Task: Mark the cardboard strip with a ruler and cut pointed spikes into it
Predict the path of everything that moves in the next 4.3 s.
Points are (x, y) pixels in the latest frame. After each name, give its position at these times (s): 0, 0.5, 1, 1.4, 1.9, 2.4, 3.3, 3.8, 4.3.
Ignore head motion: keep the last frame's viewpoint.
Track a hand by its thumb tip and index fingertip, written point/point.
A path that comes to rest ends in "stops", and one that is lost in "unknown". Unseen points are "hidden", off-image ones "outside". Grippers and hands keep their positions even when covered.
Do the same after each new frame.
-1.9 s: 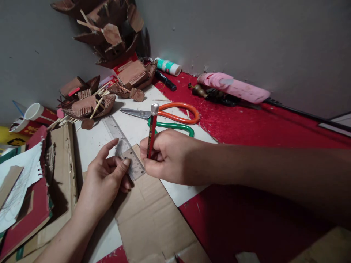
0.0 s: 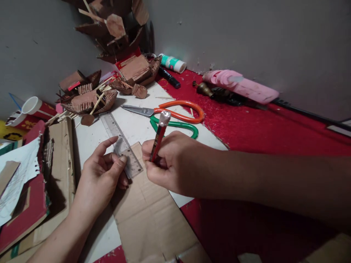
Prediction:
red and black pencil: (158, 142) (167, 164) (181, 151) (158, 163) (146, 167) (153, 174) (156, 174) (140, 178) (142, 177)
clear plastic ruler: (120, 143) (123, 146) (145, 202) (138, 222) (134, 222) (124, 222) (121, 212) (132, 214) (121, 220)
cardboard strip with pointed spikes: (151, 218) (151, 218) (151, 218) (153, 218) (153, 213) (151, 231) (155, 233) (154, 226) (154, 226)
left hand: (131, 155)/(120, 139) (119, 160)/(107, 141) (84, 213)/(46, 191) (119, 233)/(128, 217) (123, 258)/(133, 223) (116, 250)/(133, 218) outside/(141, 210) outside/(162, 206) outside/(147, 217)
right hand: (148, 164)/(156, 171) (128, 168)/(128, 156) (147, 189)/(134, 184) (138, 171)/(127, 168) (138, 166)/(123, 162) (140, 176)/(127, 171) (148, 171)/(131, 175) (132, 177)/(119, 176) (130, 181)/(121, 179)

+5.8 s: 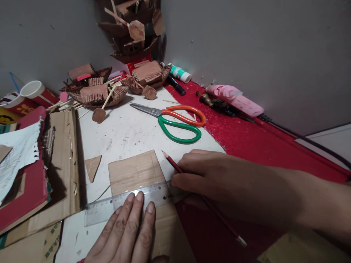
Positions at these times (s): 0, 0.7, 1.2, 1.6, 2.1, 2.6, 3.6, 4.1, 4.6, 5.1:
red and black pencil: (203, 197) (202, 197) (202, 197) (203, 199) (218, 202) (142, 172) (133, 167) (155, 160) (175, 158) (192, 160)
clear plastic ruler: (134, 201) (136, 199) (135, 201) (137, 201) (128, 206) (125, 208) (127, 209) (127, 204) (130, 205) (130, 204)
right hand: (182, 189)/(182, 193) (180, 187)/(172, 188) (182, 188)/(181, 192) (183, 188)/(183, 193) (154, 205)/(136, 202) (119, 196)/(118, 200) (125, 191)/(126, 199) (142, 184)/(148, 193) (156, 182)/(161, 191) (164, 181)/(172, 188)

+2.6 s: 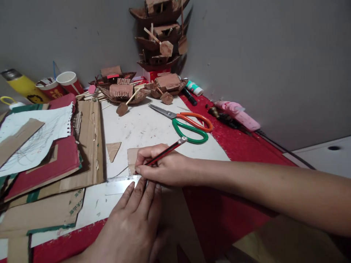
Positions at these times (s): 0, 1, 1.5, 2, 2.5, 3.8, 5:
red and black pencil: (162, 155) (156, 149) (175, 146) (191, 146) (206, 149) (269, 235) (237, 227)
clear plastic ruler: (141, 183) (142, 185) (142, 182) (144, 183) (144, 182) (152, 172) (150, 188)
left hand: (171, 226)/(161, 190) (168, 223)/(161, 189) (167, 222)/(162, 187) (169, 223)/(164, 188) (167, 223)/(161, 187) (143, 197)/(139, 182) (154, 233)/(133, 224)
right hand: (140, 171)/(139, 173) (145, 167)/(150, 170) (160, 164)/(168, 168) (172, 165)/(178, 170) (179, 164)/(186, 169) (221, 202)/(211, 184) (208, 221)/(200, 184)

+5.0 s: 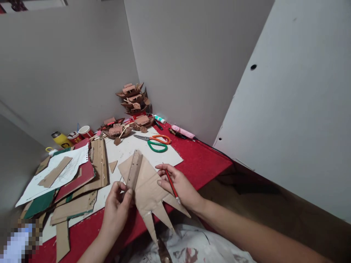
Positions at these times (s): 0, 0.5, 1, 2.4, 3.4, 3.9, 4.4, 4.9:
red and black pencil: (172, 184) (192, 186) (193, 189) (192, 185) (191, 173) (197, 166) (198, 161) (192, 160)
clear plastic ruler: (133, 175) (115, 175) (119, 182) (124, 201) (124, 201) (124, 201) (126, 179) (122, 179)
cardboard strip with pointed spikes: (148, 190) (152, 179) (153, 181) (152, 188) (152, 188) (163, 180) (173, 178) (171, 179)
left hand: (132, 188)/(125, 191) (117, 180)/(112, 183) (111, 177)/(110, 172) (135, 176)/(136, 175) (139, 175)/(140, 168) (127, 169)/(127, 165) (128, 178)/(122, 179) (121, 184)/(119, 180)
right hand: (157, 182)/(156, 169) (171, 179)/(171, 165) (171, 180)/(170, 167) (164, 177)/(161, 177) (161, 170)/(157, 170) (169, 158)/(167, 158) (174, 157)/(173, 156) (169, 158)/(168, 157)

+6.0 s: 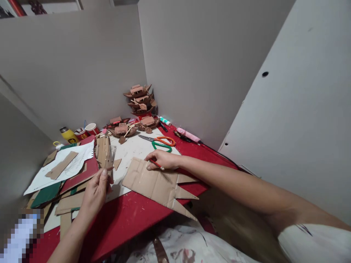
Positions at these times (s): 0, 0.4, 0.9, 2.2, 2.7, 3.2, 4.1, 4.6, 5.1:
red and black pencil: (156, 164) (162, 161) (159, 165) (151, 154) (162, 142) (160, 138) (177, 153) (156, 168) (150, 172)
clear plastic ruler: (109, 167) (120, 162) (130, 163) (129, 140) (134, 144) (138, 139) (137, 139) (141, 143) (143, 145)
cardboard strip with pointed spikes: (156, 186) (156, 180) (151, 183) (146, 173) (146, 173) (146, 173) (146, 173) (146, 173) (145, 170)
scissors with orange and green handles: (156, 140) (156, 140) (156, 140) (156, 140) (156, 140) (156, 140) (166, 142) (165, 138) (165, 138)
left hand: (107, 171)/(113, 170) (119, 169)/(121, 171) (126, 165)/(124, 164) (130, 144)/(127, 145) (120, 141)/(116, 133) (129, 148)/(130, 152) (131, 150)/(131, 152) stops
right hand: (148, 171)/(145, 165) (151, 162)/(149, 157) (153, 164)/(148, 157) (135, 154)/(135, 149) (148, 141)/(148, 146) (149, 134)/(146, 130) (172, 148)/(171, 143) (144, 164)/(141, 165) (142, 172)/(142, 175)

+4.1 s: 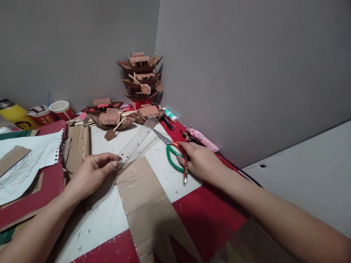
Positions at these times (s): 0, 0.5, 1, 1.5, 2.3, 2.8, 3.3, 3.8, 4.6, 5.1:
red and black pencil: (185, 164) (170, 208) (153, 203) (144, 198) (145, 196) (144, 195) (150, 190) (187, 147) (165, 156) (159, 157)
clear plastic ruler: (135, 145) (140, 150) (142, 151) (140, 151) (144, 152) (144, 152) (142, 152) stops
cardboard strip with pointed spikes: (148, 206) (148, 206) (143, 197) (144, 196) stops
right hand: (179, 156)/(177, 148) (147, 196)/(139, 194) (140, 205)/(138, 205) (142, 203)/(133, 202) (143, 203)/(133, 201) (143, 203)/(132, 201) (144, 200)/(129, 187) (166, 135)/(150, 136) (140, 158)/(137, 160) (138, 162)/(138, 165)

